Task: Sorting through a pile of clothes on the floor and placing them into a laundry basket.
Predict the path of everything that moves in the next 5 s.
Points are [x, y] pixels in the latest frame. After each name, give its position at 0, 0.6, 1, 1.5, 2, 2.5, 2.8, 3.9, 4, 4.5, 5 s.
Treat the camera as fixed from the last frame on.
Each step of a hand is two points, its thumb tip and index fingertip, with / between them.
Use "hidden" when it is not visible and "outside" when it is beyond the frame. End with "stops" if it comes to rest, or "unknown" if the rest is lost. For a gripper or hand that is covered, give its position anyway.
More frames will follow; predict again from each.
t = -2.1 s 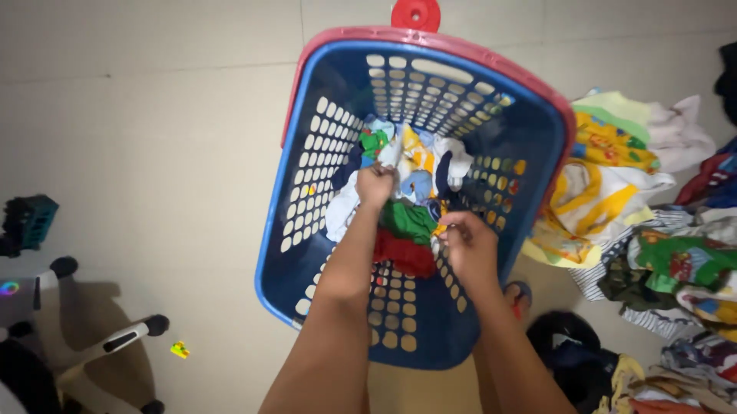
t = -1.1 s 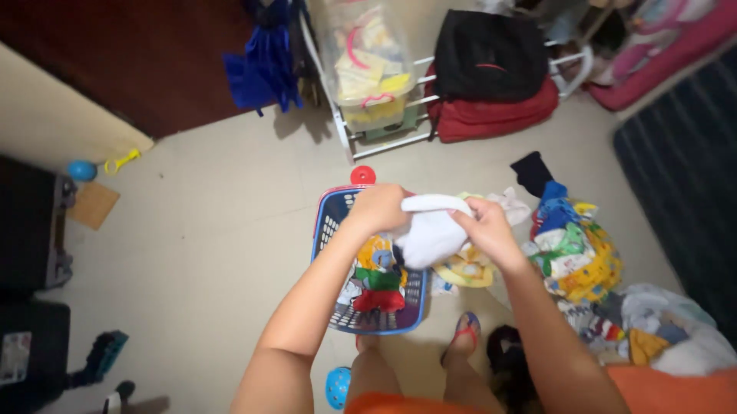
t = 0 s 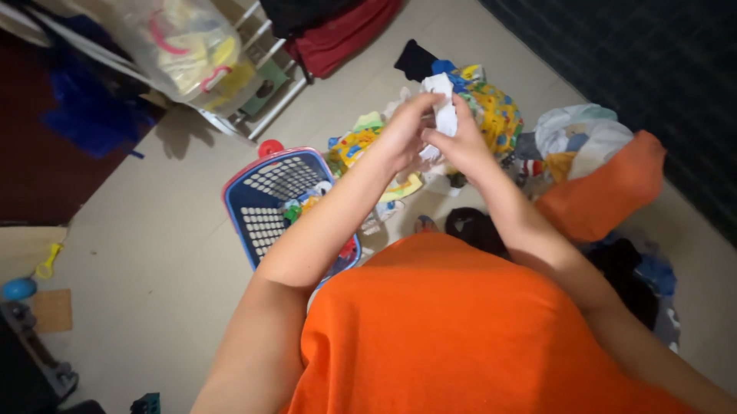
white garment: [439, 112] [511, 124] [543, 102] [509, 105] [505, 135] stops
yellow T-shirt: [309, 206] [309, 206] [309, 206] [309, 206] [309, 206] [309, 206] [309, 206] [319, 208] [314, 209] [316, 212] [337, 170]
left hand: [436, 94]/[449, 103] [451, 97]/[456, 93] [463, 117]/[468, 116] [430, 131]/[432, 128] [376, 194]/[380, 192] [338, 244]/[337, 239] [345, 232]/[344, 226] [329, 213]/[328, 209] [319, 211]/[317, 204] [284, 206]/[288, 199] [272, 164]/[283, 151]
right hand: [427, 132]/[442, 95] [534, 107]/[544, 94] [560, 99]/[561, 95] [482, 112]/[485, 104] [391, 177]/[387, 178] [359, 228]/[354, 230] [362, 226]/[357, 225] [332, 219]/[335, 198] [332, 221]/[330, 209] [314, 220]/[304, 207] [379, 146]/[377, 134]

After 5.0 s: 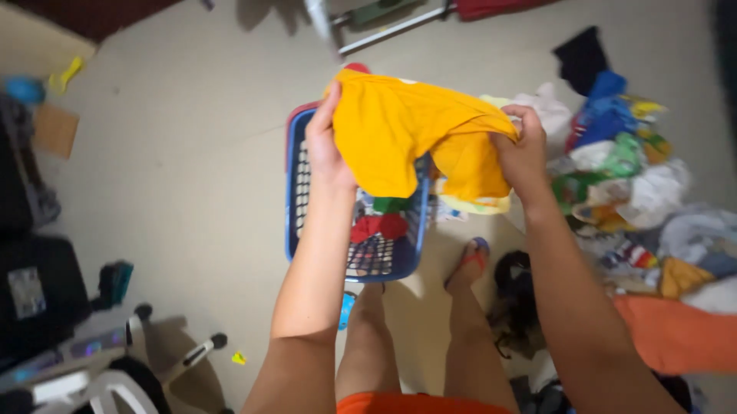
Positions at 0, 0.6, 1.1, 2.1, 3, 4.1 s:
yellow T-shirt: [417, 135] [572, 213] [600, 262] outside outside hidden
left hand: [338, 89]/[363, 76] [563, 130]/[586, 133] [661, 381]/[671, 365] [640, 243]/[642, 235] [369, 227]/[370, 224] [354, 195]/[354, 192]
right hand: [492, 133]/[500, 114] [656, 271]/[643, 270] [674, 316]/[659, 298] [635, 256]/[631, 252] [399, 217]/[391, 215] [382, 198]/[390, 195]

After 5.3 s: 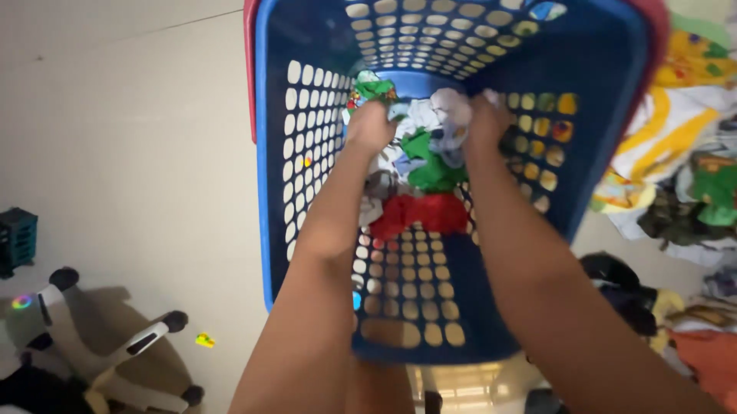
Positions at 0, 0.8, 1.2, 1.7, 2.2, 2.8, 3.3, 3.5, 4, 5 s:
small light blue garment: [443, 147] [415, 148] [379, 177] [424, 207] outside outside outside outside outside outside
white printed top with black trim: [370, 210] [370, 210] [370, 210] [370, 210] [370, 210] [370, 210] [370, 210] [370, 210] [370, 210] [339, 206]
left hand: [390, 128]/[383, 121] [421, 158]/[415, 149] [377, 141]/[376, 150] [437, 163]/[430, 163] [726, 180]/[711, 155] outside outside outside [667, 181]/[686, 169] [368, 197]/[357, 177]
right hand: [471, 97]/[477, 91] [476, 161]/[510, 148] [441, 167]/[461, 143] [422, 181]/[425, 176] outside/[735, 85] outside outside outside outside [421, 197]/[415, 190]

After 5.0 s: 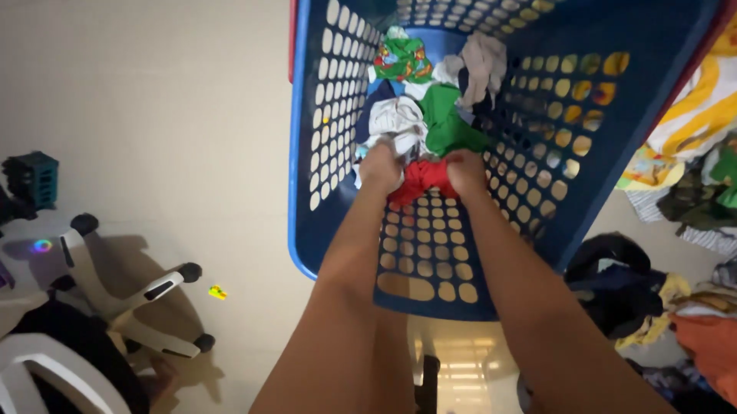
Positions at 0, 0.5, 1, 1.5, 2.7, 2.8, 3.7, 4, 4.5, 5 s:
white printed top with black trim: [371, 167] [421, 138] [460, 117] [712, 117] outside stops
small navy and white printed garment: hidden hidden hidden hidden hidden hidden [492, 183] [498, 197] outside outside
plain off-white garment: [397, 121] [397, 121] [397, 121] [397, 121] [397, 121] [397, 121] [430, 119] [435, 138] [729, 220] outside
left hand: [400, 160]/[389, 138] [382, 62]/[389, 67] [389, 72]/[407, 64] [668, 207]/[655, 168] [455, 179]/[452, 150] [445, 172]/[455, 154] [415, 143]/[415, 135] [428, 142]/[427, 146] [666, 196]/[682, 194] outside
right hand: [453, 164]/[447, 157] [450, 145]/[449, 129] [536, 107]/[515, 97] outside [513, 178]/[505, 174] [513, 183]/[507, 179] [499, 162]/[497, 161] [498, 181]/[502, 177] [708, 128]/[673, 130] outside

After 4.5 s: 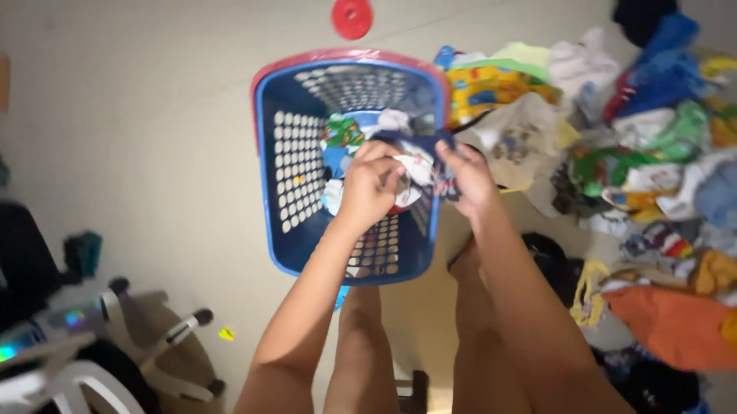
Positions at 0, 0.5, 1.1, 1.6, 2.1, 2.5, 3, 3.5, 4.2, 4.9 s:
small navy and white printed garment: [432, 159] [644, 164] outside outside outside outside outside outside outside hidden
plain off-white garment: [409, 178] [585, 160] [704, 170] outside [682, 159] [618, 158] [616, 112] [640, 118] [690, 192] [728, 141]
white garment with yellow and pink print: hidden [415, 152] hidden hidden [597, 96] [616, 126] [587, 75] [563, 86] [532, 101] [532, 101]
left hand: [398, 176]/[401, 173] [583, 145]/[587, 144] [680, 130]/[679, 136] [703, 136]/[714, 134] [667, 111]/[695, 118] [599, 122]/[603, 105] [572, 70]/[597, 65] [583, 53]/[564, 62] [646, 155]/[649, 137] [605, 109]/[618, 82]
right hand: [440, 143]/[435, 147] [643, 152]/[628, 154] [733, 148]/[726, 147] outside [729, 127]/[711, 116] outside/[726, 105] [643, 83]/[633, 75] [671, 121]/[655, 101] outside/[733, 185] [709, 125]/[710, 115]

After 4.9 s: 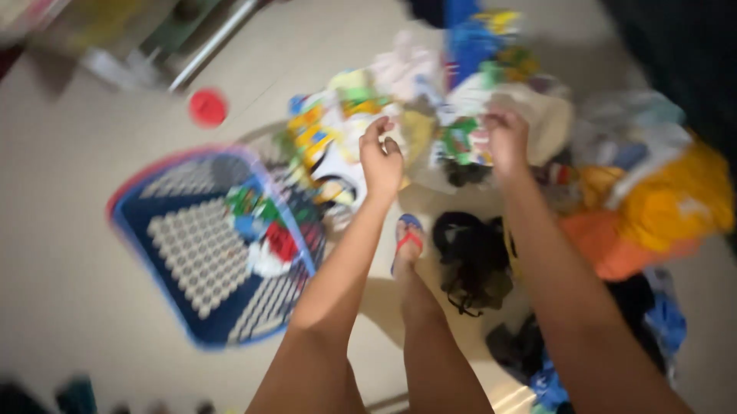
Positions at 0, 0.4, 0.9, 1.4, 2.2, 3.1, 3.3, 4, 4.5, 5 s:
red garment: [280, 240] [280, 240] [298, 245] [311, 255] [354, 216] [566, 210] [533, 228] [381, 326] stops
left hand: [387, 146]/[385, 121] [270, 245]/[266, 234] [288, 271]/[282, 260] [286, 266]/[284, 254] [333, 257]/[343, 239] [565, 273]/[566, 264] [538, 261]/[542, 257] [345, 247]/[353, 242] [283, 322]/[282, 316] [294, 286]/[286, 269]
right hand: [488, 119]/[486, 109] [295, 224]/[284, 221] [307, 245]/[309, 243] [283, 257]/[288, 251] [363, 201]/[337, 203] [615, 272]/[623, 267] [608, 268]/[608, 269] [345, 271]/[341, 268] [293, 286]/[294, 284] [291, 275]/[289, 276]

